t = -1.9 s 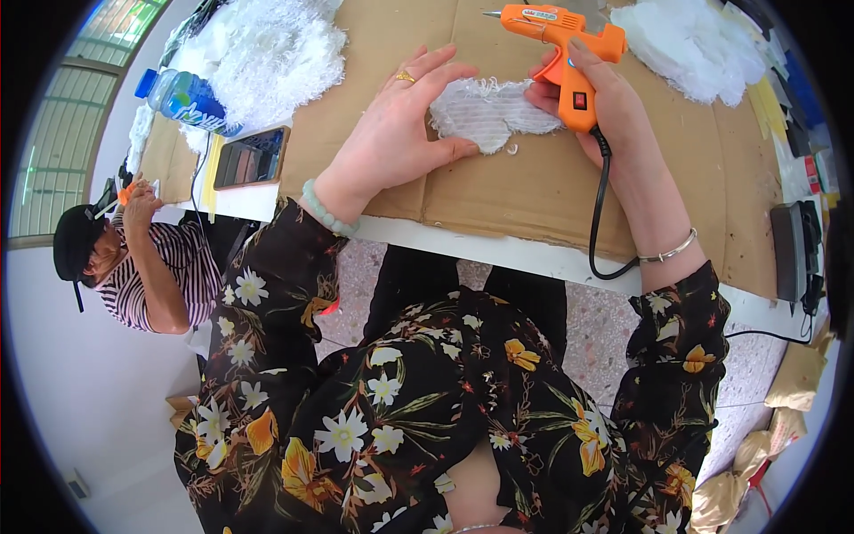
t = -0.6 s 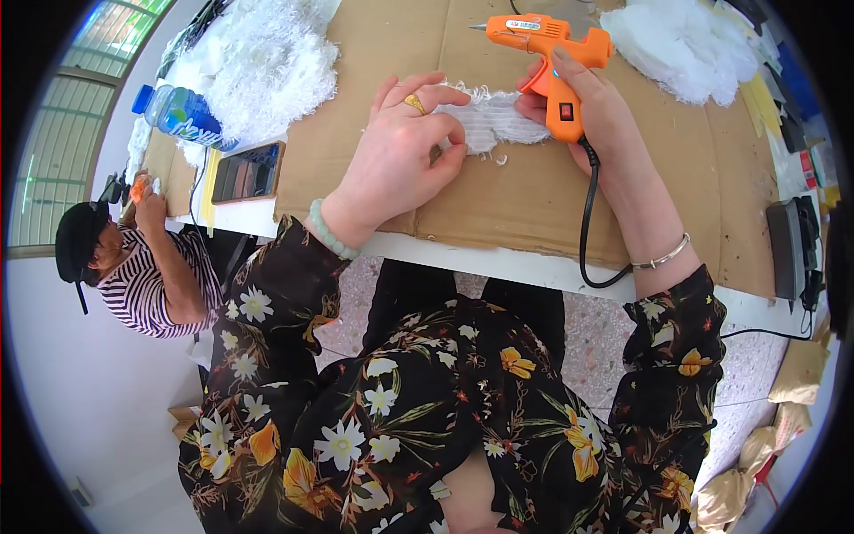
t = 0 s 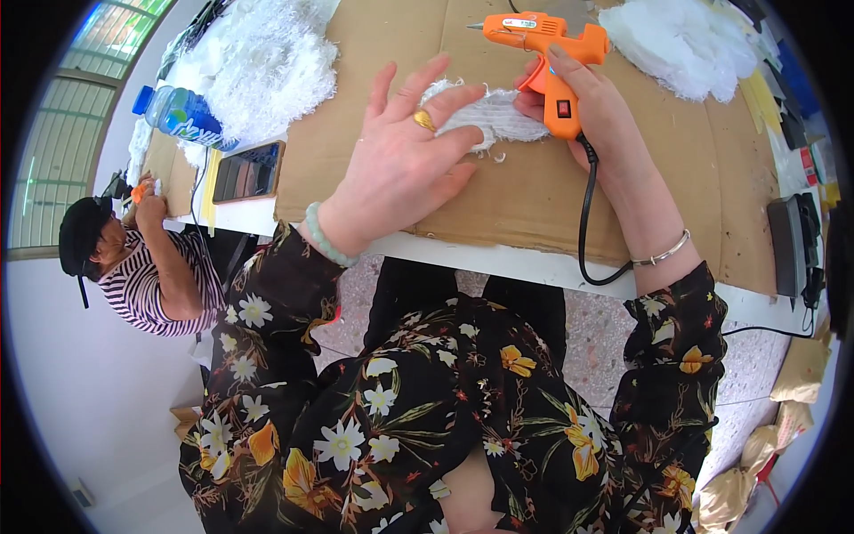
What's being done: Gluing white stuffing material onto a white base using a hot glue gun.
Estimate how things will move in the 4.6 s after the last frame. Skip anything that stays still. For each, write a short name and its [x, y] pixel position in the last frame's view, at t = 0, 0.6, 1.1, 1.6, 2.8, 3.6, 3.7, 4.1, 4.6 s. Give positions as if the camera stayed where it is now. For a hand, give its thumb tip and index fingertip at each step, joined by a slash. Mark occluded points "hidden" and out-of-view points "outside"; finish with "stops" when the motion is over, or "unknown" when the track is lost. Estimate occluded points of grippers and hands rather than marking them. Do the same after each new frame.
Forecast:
left hand: [456, 159]/[466, 143] [462, 138]/[457, 135] [454, 127]/[460, 91] [474, 134]/[478, 77] [428, 150]/[418, 125] [436, 155]/[432, 128] [445, 158]/[441, 131] [439, 128]/[435, 106] [451, 97]/[454, 73]

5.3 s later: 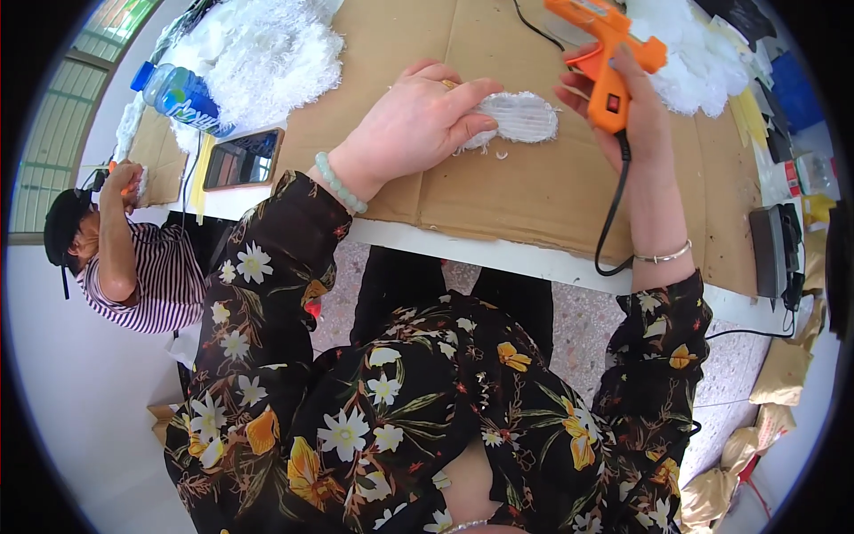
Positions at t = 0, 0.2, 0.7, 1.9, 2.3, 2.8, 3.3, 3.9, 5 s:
orange hot glue gun: [610, 47] [668, 61] [616, 155] [588, 79] [591, 79] [651, 138] [592, 140] [589, 136] [608, 142]
left hand: [486, 119]/[495, 85] [484, 109]/[496, 81] [488, 109]/[501, 65] [528, 167]/[538, 141] [531, 172]/[541, 143] [486, 75]/[498, 54] [483, 80]/[510, 72] [489, 84]/[521, 80] [492, 86]/[520, 84]
right hand: [619, 49]/[583, 45] [680, 75]/[636, 61] [612, 189]/[597, 174] [577, 79]/[566, 97] [579, 82]/[569, 97] [648, 168]/[626, 146] [590, 176]/[584, 164] [589, 171]/[587, 169] [605, 177]/[607, 167]

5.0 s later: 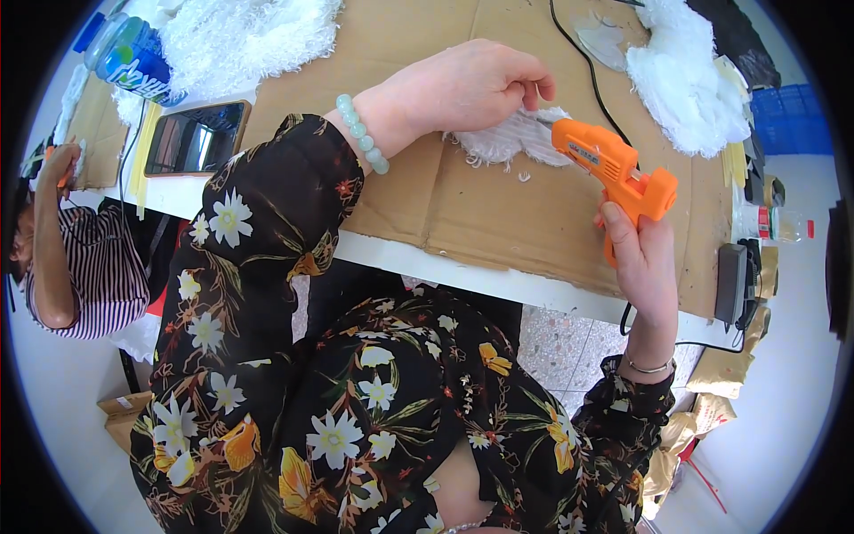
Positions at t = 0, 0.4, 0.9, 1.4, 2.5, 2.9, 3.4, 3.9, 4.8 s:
orange hot glue gun: [615, 171] [610, 168] [632, 181] [633, 183] [638, 186] [638, 185] [640, 192] [623, 189] [619, 189]
left hand: [510, 87]/[539, 91] [511, 88]/[542, 93] [512, 92]/[540, 97] [511, 95]/[539, 101] [513, 96]/[537, 103] [513, 97]/[538, 104] [516, 99]/[538, 105] [536, 116]/[559, 114] [509, 106]/[550, 105]
right hand: [608, 207]/[607, 193] [604, 207]/[608, 192] [622, 213]/[621, 202] [622, 219]/[625, 204] [627, 223]/[633, 202] [628, 222]/[632, 206] [627, 229]/[633, 214] [618, 229]/[623, 213] [612, 231]/[621, 208]

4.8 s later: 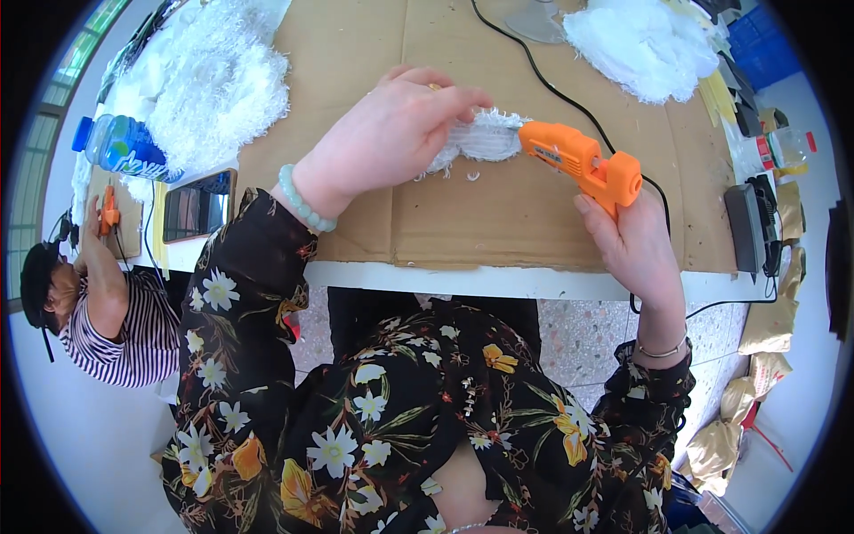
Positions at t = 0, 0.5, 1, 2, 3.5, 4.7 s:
orange hot glue gun: [582, 160] [589, 161] [612, 164] [606, 163] [599, 183] [574, 170]
left hand: [441, 114]/[480, 100] [474, 118]/[516, 107] [484, 118]/[518, 108] [478, 126]/[516, 111] [452, 158]/[487, 85] [461, 159]/[493, 97]
right hand: [585, 205]/[591, 179] [593, 204]/[596, 188] [610, 205]/[611, 192] [604, 204]/[606, 189] [596, 229]/[607, 210] [579, 218]/[585, 187]

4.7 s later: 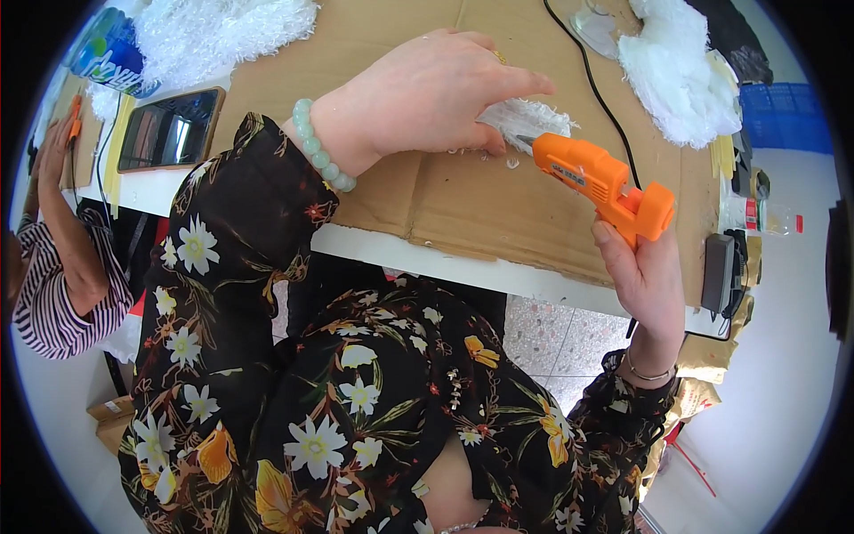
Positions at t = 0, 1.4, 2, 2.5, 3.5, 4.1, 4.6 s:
orange hot glue gun: [603, 184] [600, 176] [624, 195] [670, 202] [624, 193] [627, 193] [637, 186]
right hand: [597, 231]/[608, 203] [600, 224]/[605, 189] [622, 241]/[628, 213] [652, 243]/[656, 214] [627, 235]/[626, 212] [626, 237]/[632, 219] [630, 228]/[639, 201]

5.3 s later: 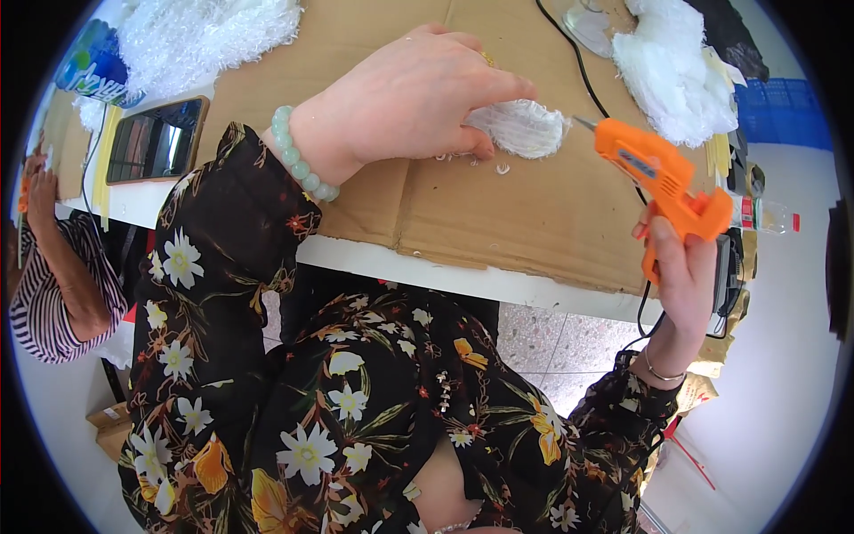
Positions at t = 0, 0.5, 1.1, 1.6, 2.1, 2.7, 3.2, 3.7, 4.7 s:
orange hot glue gun: [663, 183] [629, 179] [571, 172] [589, 185] [602, 193] [576, 170] [576, 162] [682, 210] [653, 215]
white fuzzy fabric base piece: [512, 127] [512, 127] [496, 113] [503, 120] [508, 124] [505, 118] [502, 113] [509, 121] [481, 83]
left hand: [477, 141]/[524, 91] [466, 100]/[492, 43] [478, 143]/[525, 95] [479, 140]/[525, 97] [484, 141]/[528, 99] [485, 142]/[529, 100] [484, 142]/[540, 88] [488, 145]/[556, 70] [462, 88]/[471, 63]
right hand: [655, 219]/[647, 202] [632, 206]/[604, 194] [562, 214]/[566, 196] [582, 226]/[586, 208] [596, 233]/[600, 215] [577, 212]/[581, 188] [576, 206]/[578, 188] [676, 241]/[654, 215] [653, 243]/[628, 213]

